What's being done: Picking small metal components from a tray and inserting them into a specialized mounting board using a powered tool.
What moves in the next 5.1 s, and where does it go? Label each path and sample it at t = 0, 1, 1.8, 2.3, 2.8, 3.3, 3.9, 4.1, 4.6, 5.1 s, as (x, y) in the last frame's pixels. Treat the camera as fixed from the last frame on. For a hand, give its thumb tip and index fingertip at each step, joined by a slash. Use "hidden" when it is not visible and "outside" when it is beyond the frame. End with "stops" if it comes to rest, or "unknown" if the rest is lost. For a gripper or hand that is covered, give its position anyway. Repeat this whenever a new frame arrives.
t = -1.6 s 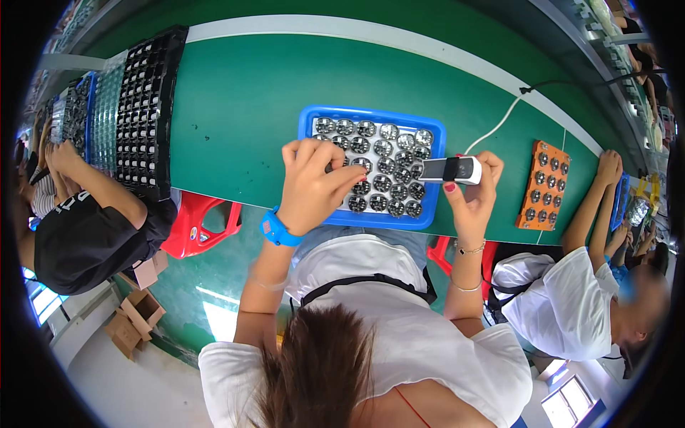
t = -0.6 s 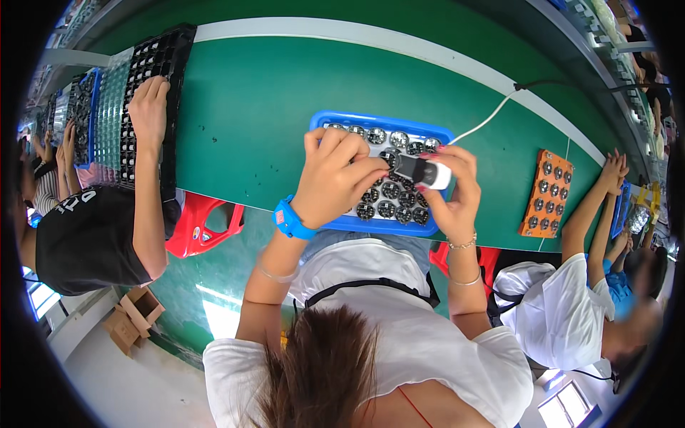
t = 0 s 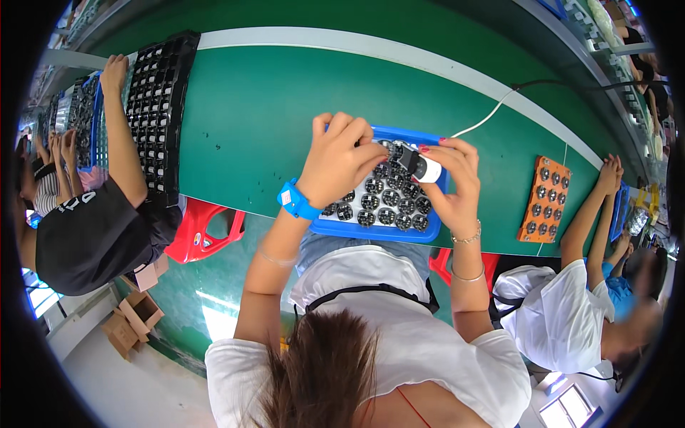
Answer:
white and black corded handheld tool: (420, 165) (401, 156) (402, 172) (398, 176) (406, 192) (404, 192) (394, 214) (391, 214) (419, 208) (389, 226)
left hand: (382, 162)/(381, 156) (366, 158)/(366, 149) (353, 168)/(351, 157) (367, 180)/(367, 172) (352, 191)/(350, 181) (366, 196)/(365, 189) (349, 207)/(350, 199) (367, 214)/(367, 206) (354, 214)/(347, 203) (347, 220)/(346, 215)
right hand: (423, 178)/(427, 156) (402, 172)/(406, 145) (404, 184)/(409, 160) (398, 185)/(403, 162) (408, 203)/(411, 182) (404, 204)/(410, 183) (394, 222)/(394, 204) (393, 220)/(393, 203) (419, 219)/(427, 197) (395, 234)/(389, 216)

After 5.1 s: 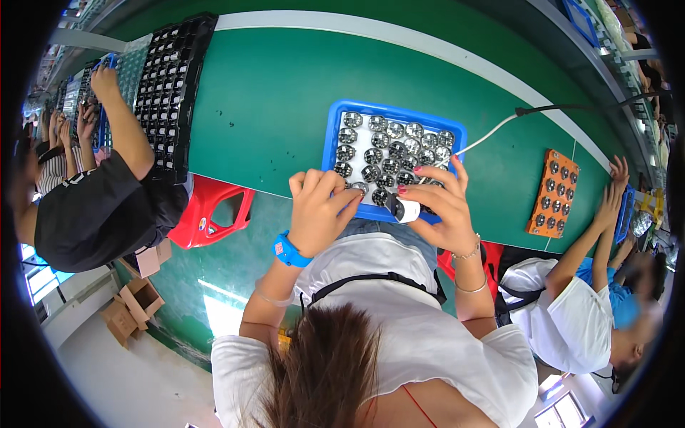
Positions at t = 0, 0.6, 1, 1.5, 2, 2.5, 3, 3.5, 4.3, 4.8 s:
white and black corded handheld tool: (402, 209) (427, 195) (429, 198) (450, 195) (494, 196) (456, 201) (425, 185) (395, 191) (425, 193) (428, 204)
left hand: (359, 203)/(359, 197) (355, 214)/(359, 204) (347, 201)/(348, 192) (399, 199)/(400, 190) (424, 200)/(424, 193) (415, 210)/(415, 202) (337, 187)/(336, 177) (365, 191)/(367, 183) (360, 182)/(360, 173) (383, 201)/(384, 191)
right hand: (407, 217)/(402, 198) (423, 209)/(432, 182) (421, 206)/(430, 184) (427, 188)/(442, 183) (482, 206)/(498, 180) (437, 232)/(467, 187) (416, 207)/(431, 170) (392, 207)/(395, 177) (398, 189)/(411, 171) (403, 189)/(412, 183)

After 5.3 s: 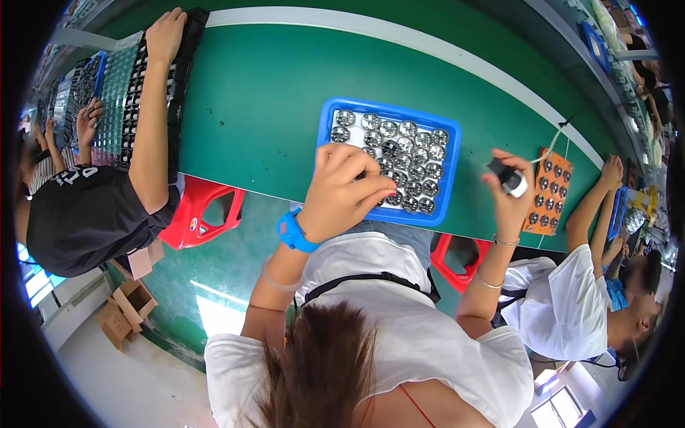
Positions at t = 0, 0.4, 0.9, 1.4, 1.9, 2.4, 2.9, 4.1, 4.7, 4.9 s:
white and black corded handheld tool: (508, 178) (450, 202) (445, 167) (389, 157) (421, 136) (391, 142) (561, 182) (535, 153) (461, 122) (492, 144)
blue tray of round components: (387, 163) (387, 163) (387, 163) (387, 163) (387, 163) (387, 163) (388, 163) (439, 8) stops
orange mounting board: (547, 192) (547, 192) (547, 192) (547, 192) (547, 192) (547, 192) (547, 192) (522, 165) (444, 188) (444, 188)
small round metal component: hidden hidden hidden hidden hidden hidden hidden (484, 151) (484, 151) (400, 134)
left hand: (391, 196)/(390, 189) (419, 205)/(423, 197) (341, 169)/(338, 159) (353, 159)/(355, 150) (341, 148)/(341, 139) (361, 147)/(360, 142) (361, 204)/(350, 135) (462, 162)/(480, 147) (377, 199)/(385, 184) (400, 147)/(411, 127)
right hand: (478, 176)/(499, 164) (421, 219)/(439, 181) (425, 182)/(451, 143) (381, 174)/(385, 139) (407, 152)/(419, 119) (382, 160)/(386, 125) (553, 189)/(566, 182) (532, 159)/(541, 155) (451, 132)/(471, 116) (486, 147)/(498, 132)

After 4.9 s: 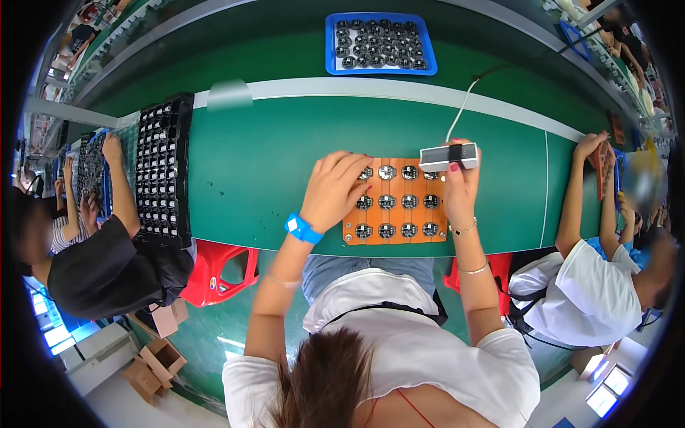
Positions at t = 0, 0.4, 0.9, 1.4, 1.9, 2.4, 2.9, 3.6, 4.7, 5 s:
white and black corded handheld tool: (448, 157) (442, 190) (473, 156) (460, 195) (439, 215) (468, 201) (451, 210) (466, 205) (494, 193) (507, 215)
small round metal component: (365, 172) (392, 179) (400, 182) (392, 189) (410, 209) hidden hidden (392, 181) stops
small round metal component: (387, 172) (387, 172) (387, 172) (387, 172) (400, 183) (411, 193) (427, 203) hidden hidden (425, 179)
small round metal component: (409, 172) (409, 172) (409, 172) (409, 172) (409, 172) (409, 172) (426, 185) (448, 202) hidden hidden
small round metal component: (430, 174) (430, 174) (430, 174) hidden hidden hidden hidden hidden (471, 188) (467, 181)
left hand: (365, 184)/(368, 164) (394, 190)/(399, 161) (405, 197)/(407, 164) (400, 203)/(405, 176) (418, 228)/(425, 198) (410, 204)/(418, 181) (429, 219)/(443, 189) (443, 212)/(460, 184) (471, 197)/(486, 171) (466, 213)/(472, 196)
right hand: (443, 162)/(452, 144) (415, 185)/(427, 178) (452, 147)/(460, 150) (436, 206)/(452, 183) (422, 228)/(432, 202) (450, 212)/(463, 191) (436, 219)/(446, 196) (457, 215)/(466, 192) (484, 203)/(494, 179) (496, 223)/(506, 202)

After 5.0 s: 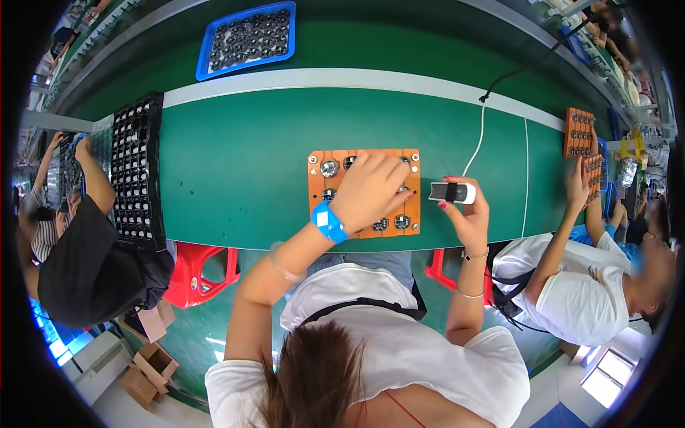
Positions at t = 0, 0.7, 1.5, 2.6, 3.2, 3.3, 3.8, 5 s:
white and black corded handheld tool: (453, 193) (441, 199) (418, 187) (417, 190) (390, 192) (388, 193) (411, 186) (393, 202)
small round metal component: hidden hidden hidden hidden (375, 188) (372, 188) (373, 188) (359, 199)
left hand: (402, 192)/(405, 173) (412, 204)/(419, 184) (377, 195)/(384, 175) (359, 200)/(363, 183) (366, 200)/(373, 177) (366, 200)/(372, 176) (367, 200)/(369, 178) (357, 210)/(348, 191)
right hand: (440, 201)/(450, 178) (430, 208)/(437, 186) (409, 200)/(415, 176) (408, 202)/(413, 178) (386, 202)/(385, 179) (385, 204)/(384, 180) (400, 199)/(409, 173) (372, 198)/(384, 192)

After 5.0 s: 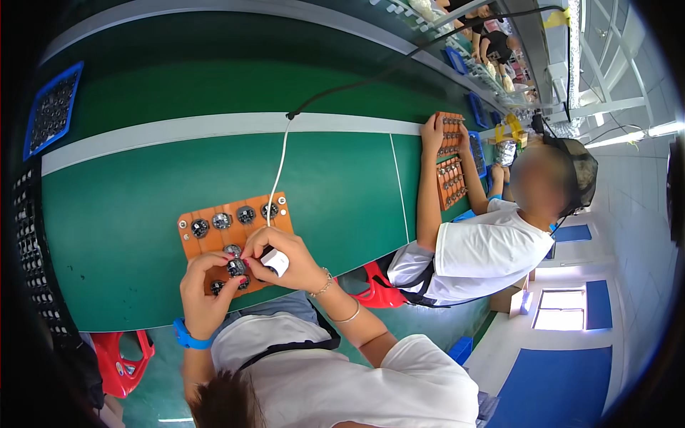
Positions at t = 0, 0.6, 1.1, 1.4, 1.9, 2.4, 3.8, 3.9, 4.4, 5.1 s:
white and black corded handheld tool: (273, 262) (297, 203) (284, 245) (289, 240) (288, 263) (274, 284) (304, 260) (313, 256) (307, 268) (324, 261)
small round metal component: (237, 267) (223, 259) (256, 250) (241, 254) (219, 254) stops
left hand: (238, 279)/(222, 263) (223, 274)/(209, 257) (268, 261)/(254, 238) (244, 267)/(234, 248) (233, 291)/(225, 289) (254, 295)/(244, 279) (259, 283)/(255, 264) (266, 280)/(264, 263) (284, 279)/(283, 261) (301, 270)/(300, 256)
right hand: (250, 263)/(261, 255) (267, 210)/(283, 197) (269, 261)/(280, 232) (302, 237)/(294, 222) (279, 285)/(288, 246) (265, 298)/(262, 273) (291, 277)/(296, 251) (302, 272)/(308, 244) (300, 281)/(301, 257) (319, 271)/(319, 248)

